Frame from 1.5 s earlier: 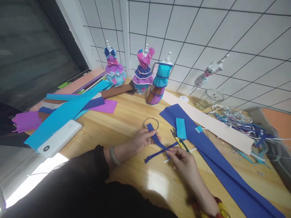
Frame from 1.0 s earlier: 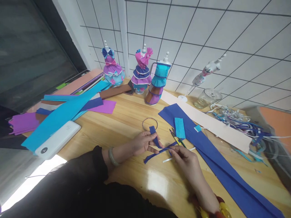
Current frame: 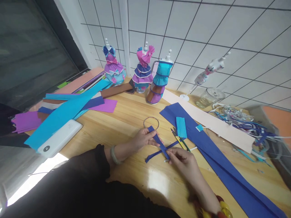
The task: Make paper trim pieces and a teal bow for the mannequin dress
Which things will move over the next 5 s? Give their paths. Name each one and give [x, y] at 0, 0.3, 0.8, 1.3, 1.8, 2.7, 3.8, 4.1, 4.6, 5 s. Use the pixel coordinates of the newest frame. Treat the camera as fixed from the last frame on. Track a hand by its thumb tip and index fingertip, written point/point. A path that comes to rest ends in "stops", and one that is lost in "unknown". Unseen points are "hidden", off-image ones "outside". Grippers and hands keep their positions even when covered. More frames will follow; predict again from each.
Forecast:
wide dark blue paper strip: [160, 144] [161, 143] [168, 143] [174, 153] [176, 162] stops
mannequin in teal, brown and purple dress: [160, 82] [160, 82] [160, 82] [160, 82] [160, 82] [159, 86] [158, 145] [160, 144] [160, 146] [160, 140]
left hand: [158, 131]/[158, 135] [156, 129]/[156, 132] [158, 133]/[155, 135] [160, 143]/[156, 146] [154, 110]/[151, 120] [173, 60]/[171, 61] [172, 105]/[169, 109] [172, 105]/[168, 109] [179, 102]/[177, 105] [180, 101]/[179, 102]
right hand: [168, 152]/[167, 157] [171, 151]/[169, 156] [180, 151]/[179, 152] [189, 155]/[188, 159] [193, 148]/[196, 157] [193, 144]/[193, 148] [191, 143]/[193, 153] [190, 143]/[191, 153] [191, 142]/[194, 155] [193, 125]/[193, 110]

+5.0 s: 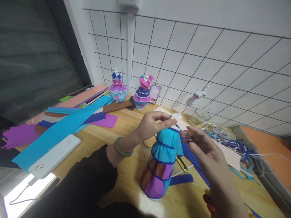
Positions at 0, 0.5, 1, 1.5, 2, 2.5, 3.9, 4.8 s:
mannequin in teal, brown and purple dress: [163, 157] [162, 160] [169, 153] [166, 152] [168, 151] [179, 160] [178, 163] [171, 148]
left hand: [176, 122]/[175, 122] [182, 131]/[180, 131] [176, 123]/[177, 120] [183, 134]/[181, 129] [185, 139]/[186, 133] [189, 145]/[196, 142] [185, 146]/[191, 149] [176, 134]/[178, 122]
right hand: [189, 143]/[187, 129] [179, 141]/[176, 133] [190, 132]/[186, 128] [190, 134]/[186, 129] [195, 136]/[190, 131] [205, 139]/[203, 138] [208, 144]/[202, 143] [194, 129]/[190, 126]

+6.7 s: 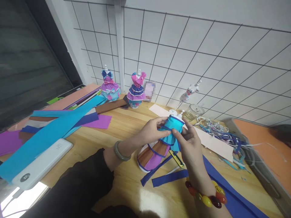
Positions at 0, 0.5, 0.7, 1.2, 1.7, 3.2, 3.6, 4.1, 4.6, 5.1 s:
left hand: [173, 133]/[173, 119] [172, 130]/[171, 117] [171, 128]/[169, 117] [170, 125]/[166, 111] [173, 129]/[169, 112] [172, 129]/[172, 116] [172, 129]/[172, 117] [174, 132]/[175, 120] [174, 131]/[175, 120] [172, 128]/[172, 117]
right hand: [174, 130]/[183, 118] [174, 131]/[184, 117] [173, 132]/[183, 117] [178, 130]/[184, 118] [180, 130]/[189, 119] [181, 131]/[179, 133] [180, 131]/[179, 134] [185, 130]/[183, 135] [184, 131]/[181, 133] [178, 130]/[176, 130]

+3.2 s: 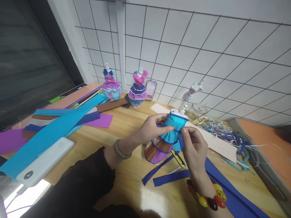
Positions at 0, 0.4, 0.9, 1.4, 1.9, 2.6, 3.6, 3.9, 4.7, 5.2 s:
mannequin in teal, brown and purple dress: [166, 139] [167, 139] [168, 141] [168, 140] [166, 138] [163, 135] [164, 136] [158, 126] [145, 110] [150, 112]
thin wire ring: hidden hidden hidden hidden hidden hidden hidden hidden [150, 139] [158, 145]
left hand: [175, 129]/[174, 116] [174, 129]/[175, 117] [177, 132]/[178, 119] [176, 131]/[178, 119] [174, 127]/[175, 117] [171, 122]/[170, 114] [172, 125]/[172, 116] [164, 114]/[164, 105] [149, 101]/[144, 88] [154, 106]/[149, 92]
right hand: [184, 131]/[182, 133] [183, 131]/[182, 134] [188, 130]/[185, 135] [187, 131]/[184, 133] [180, 130]/[178, 130] [176, 130]/[175, 126] [177, 130]/[176, 126] [180, 130]/[179, 125] [154, 144]/[152, 148] [158, 150]/[157, 154]

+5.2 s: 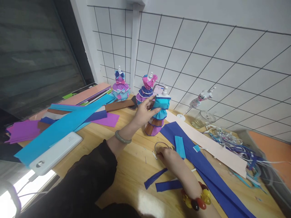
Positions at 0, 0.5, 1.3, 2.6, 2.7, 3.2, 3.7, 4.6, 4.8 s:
mannequin in teal, brown and purple dress: [157, 115] [157, 119] [164, 141] [169, 145] [169, 145] [175, 139] [173, 140] stops
left hand: [161, 110]/[158, 96] [161, 109]/[157, 98] [173, 127]/[173, 118] [182, 132]/[181, 123] [182, 133]/[181, 123] [184, 136]/[185, 120] [182, 131]/[177, 127] stops
right hand: [161, 155]/[160, 159] [162, 147]/[160, 148] [184, 134]/[185, 127] [183, 134]/[183, 130] [183, 135]/[181, 131] [184, 137]/[182, 133] [186, 136]/[183, 132] [186, 136]/[180, 132] [186, 136]/[179, 134]

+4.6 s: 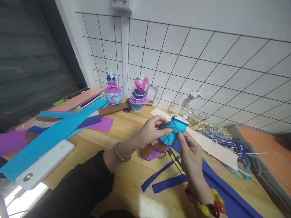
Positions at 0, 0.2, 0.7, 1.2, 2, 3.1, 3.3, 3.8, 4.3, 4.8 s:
mannequin in teal, brown and purple dress: [165, 139] [166, 139] [165, 140] [165, 139] [159, 140] [170, 139] [166, 123] [146, 110] stops
left hand: [173, 131]/[168, 125] [174, 131]/[169, 125] [173, 131]/[169, 124] [171, 130]/[168, 123] [163, 120]/[164, 116] [166, 121]/[165, 112] [143, 98]/[142, 93] [127, 91]/[126, 85] [129, 91]/[128, 86] [131, 92]/[132, 88]
right hand: [179, 135]/[173, 132] [178, 135]/[172, 133] [178, 135]/[172, 133] [179, 135]/[178, 135] [177, 134]/[175, 131] [194, 110]/[185, 110] [193, 93]/[182, 94] [159, 92]/[154, 92] [158, 90]/[155, 91] [171, 93]/[168, 91]

